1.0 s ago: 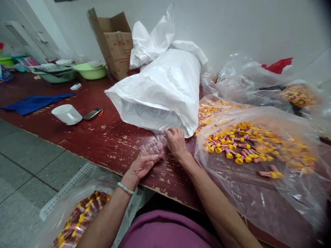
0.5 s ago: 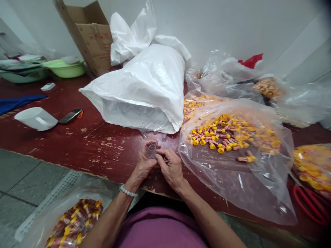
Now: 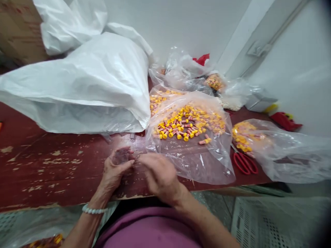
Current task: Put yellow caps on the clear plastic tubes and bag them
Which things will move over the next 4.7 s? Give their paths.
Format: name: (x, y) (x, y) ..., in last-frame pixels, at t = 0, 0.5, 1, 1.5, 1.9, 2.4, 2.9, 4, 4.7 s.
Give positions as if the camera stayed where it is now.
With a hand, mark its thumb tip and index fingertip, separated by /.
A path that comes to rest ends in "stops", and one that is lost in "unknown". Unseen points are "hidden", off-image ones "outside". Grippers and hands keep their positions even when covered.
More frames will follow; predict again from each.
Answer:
bunch of clear plastic tubes: (123, 157) (128, 162) (141, 167) (142, 169) (138, 164) (143, 167) (143, 166) (147, 170) (146, 169)
yellow cap with pink stem: hidden hidden (153, 160) (151, 161) (143, 156) (152, 158) (150, 157) (150, 160) (147, 160)
yellow cap with pink stem: hidden hidden hidden hidden hidden (153, 163) (146, 162) (154, 168) (152, 167)
yellow cap with pink stem: hidden hidden hidden hidden hidden hidden (178, 139) (157, 162) (155, 161)
left hand: (134, 161)/(128, 149) (142, 166)/(135, 152) (148, 174)/(151, 159) (150, 177)/(151, 163) (148, 177)/(147, 160) (148, 177)/(151, 165) (149, 176)/(149, 161) (150, 179)/(152, 170) (150, 178)/(150, 170)
right hand: (151, 163)/(144, 155) (187, 137)/(188, 134) (157, 161)/(149, 154) (168, 161)/(155, 156) (183, 138)/(180, 135) (160, 165)/(149, 153) (175, 143)/(170, 139) (164, 161)/(151, 160) (188, 138)/(185, 136)

